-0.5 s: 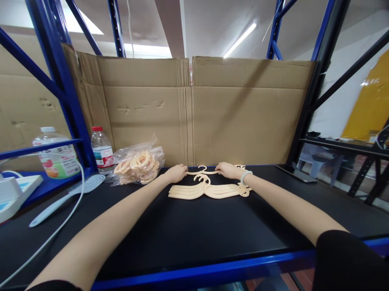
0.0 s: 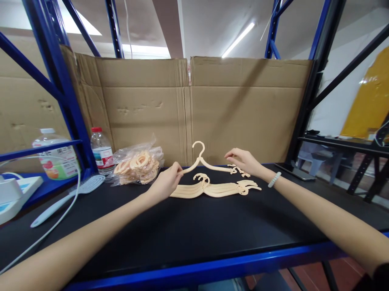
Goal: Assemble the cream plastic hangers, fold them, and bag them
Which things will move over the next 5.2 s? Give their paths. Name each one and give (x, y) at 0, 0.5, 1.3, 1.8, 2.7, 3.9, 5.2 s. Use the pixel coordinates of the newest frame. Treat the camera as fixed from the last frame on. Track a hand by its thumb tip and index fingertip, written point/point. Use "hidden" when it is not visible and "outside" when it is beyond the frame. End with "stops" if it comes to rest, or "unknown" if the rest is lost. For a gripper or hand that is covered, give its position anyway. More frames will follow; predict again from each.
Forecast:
cream plastic hanger: (200, 160) (200, 169) (198, 177) (199, 176) (200, 179) (201, 181) (201, 175)
cream hanger end piece: hidden (232, 165) (229, 175) (240, 164) (240, 168) (237, 174) (243, 167)
left hand: (181, 173)/(180, 174) (182, 188)/(187, 183) (179, 191)/(181, 189) (178, 191)/(180, 190) (178, 191)/(180, 191) (179, 192)/(181, 191) (182, 193)/(185, 192)
right hand: (228, 157)/(226, 158) (233, 172)/(232, 174) (237, 172)/(233, 175) (237, 178)/(238, 174) (235, 177)/(237, 182) (232, 180)/(233, 186) (233, 176)/(239, 178)

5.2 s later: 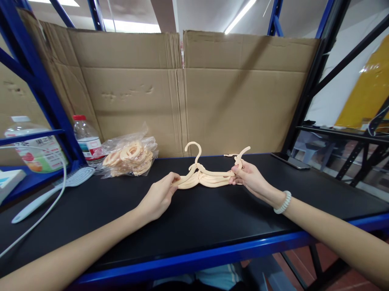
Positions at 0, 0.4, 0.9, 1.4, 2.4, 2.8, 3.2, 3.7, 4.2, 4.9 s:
cream plastic hanger: (196, 166) (195, 164) (199, 174) (199, 174) (199, 171) (194, 165) (199, 163) (192, 162) (198, 163) (198, 163)
cream plastic hanger: (199, 183) (199, 183) (199, 183) (199, 183) (197, 183) (191, 175) (197, 172) (190, 171) (198, 171) (198, 171)
cream plastic hanger: (199, 179) (199, 179) (199, 179) (199, 179) (197, 179) (192, 172) (198, 170) (190, 168) (198, 168) (198, 169)
stack of cream plastic hangers: (200, 176) (200, 176) (200, 176) (200, 176) (198, 175) (192, 169) (198, 167) (191, 165) (198, 165) (197, 166)
cream hanger end piece: (240, 158) (246, 153) (244, 160) (243, 173) (242, 171) (234, 166) (240, 166) (230, 162) (232, 162) (234, 162)
left hand: (177, 185)/(180, 183) (172, 181)/(176, 179) (171, 185)/(174, 190) (173, 190)/(173, 194) (184, 188)/(185, 176) unknown
right hand: (229, 166)/(236, 169) (242, 155)/(242, 158) (247, 161)/(247, 158) (246, 176)/(248, 176) (219, 188)/(217, 172) (210, 176)/(210, 165) (216, 174)/(215, 164) (208, 172)/(207, 162) (216, 172)/(215, 162) (251, 164)/(249, 162)

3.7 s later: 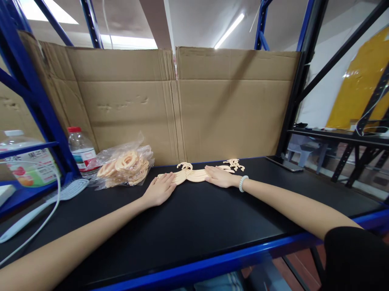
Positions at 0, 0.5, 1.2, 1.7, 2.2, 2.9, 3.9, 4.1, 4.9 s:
cream plastic hanger: (187, 179) (194, 178) (194, 179) (194, 179) (194, 179) (194, 179) (203, 172) (216, 166) (214, 167)
cream hanger end piece: hidden hidden (244, 168) (244, 166) (243, 161) (193, 196) (159, 175) (160, 175) (166, 176)
left hand: (176, 183)/(177, 175) (184, 182)/(183, 174) (171, 183)/(173, 177) (172, 185)/(176, 181) (193, 212)/(202, 211) (195, 193)/(194, 194) (177, 179)/(173, 179) (175, 180)/(171, 180) (177, 183)/(174, 182)
right hand: (204, 179)/(204, 169) (212, 178)/(212, 168) (247, 169)/(245, 167) (240, 166)/(239, 167) (244, 159)/(241, 162) (196, 195)/(199, 188) (216, 179)/(215, 177) (218, 172)/(215, 173) (217, 171)/(218, 177)

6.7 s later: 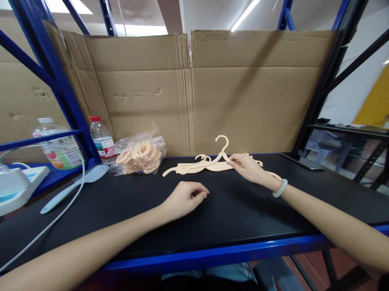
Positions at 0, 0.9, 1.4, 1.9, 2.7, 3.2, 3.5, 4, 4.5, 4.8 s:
cream plastic hanger: (222, 154) (211, 179) (209, 181) stops
cream hanger end piece: (174, 170) (160, 192) (159, 191) (158, 191) (162, 193) stops
cream hanger end piece: hidden hidden hidden hidden (258, 161) (261, 160) (259, 157) (225, 155) (190, 172) (169, 154)
left hand: (207, 193)/(210, 194) (212, 209)/(211, 189) stops
right hand: (227, 161)/(230, 167) (220, 183)/(222, 186) (219, 185)/(220, 186) (218, 185)/(219, 186) (260, 166)/(255, 163) (265, 166)/(262, 165) (271, 161)/(265, 160) (234, 159)/(235, 156) (218, 175)/(216, 174) (230, 170)/(227, 169)

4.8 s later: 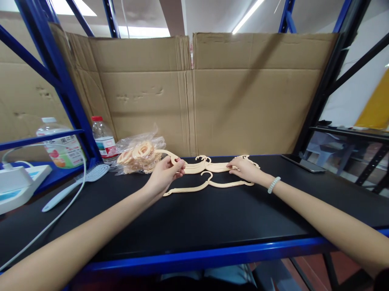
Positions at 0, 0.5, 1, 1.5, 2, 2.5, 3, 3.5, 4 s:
cream plastic hanger: (205, 168) (205, 163) (216, 156) (219, 151) (213, 152) (211, 144) (208, 155) (210, 179) (210, 181)
cream hanger end piece: (170, 155) (162, 150) (167, 154) (171, 155) (166, 157) (164, 161) (152, 179) (154, 192) (154, 188)
left hand: (187, 161)/(182, 164) (181, 159)/(177, 158) (180, 161)/(175, 161) (182, 165)/(177, 163) (178, 173)/(174, 166) (176, 167)/(172, 162) (198, 187)/(203, 179) (192, 194)/(193, 194) (188, 190)/(192, 193)
right hand: (230, 171)/(228, 170) (225, 168)/(226, 170) (233, 159)/(232, 160) (235, 157)/(234, 158) (234, 159)/(232, 160) (234, 160)/(226, 157) (230, 169)/(228, 172) (235, 191)/(234, 192) (235, 190)/(230, 185)

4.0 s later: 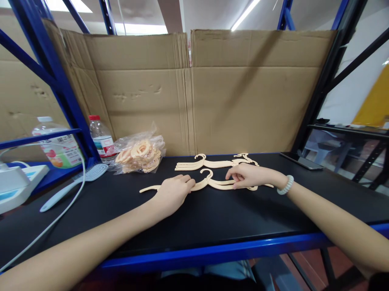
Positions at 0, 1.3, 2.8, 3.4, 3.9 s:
cream hanger end piece: (153, 187) (169, 176) hidden (162, 176) (162, 176)
left hand: (187, 188)/(191, 191) (185, 193)/(185, 191) (175, 183)/(169, 179) (190, 185)/(194, 183) (190, 185)/(196, 182)

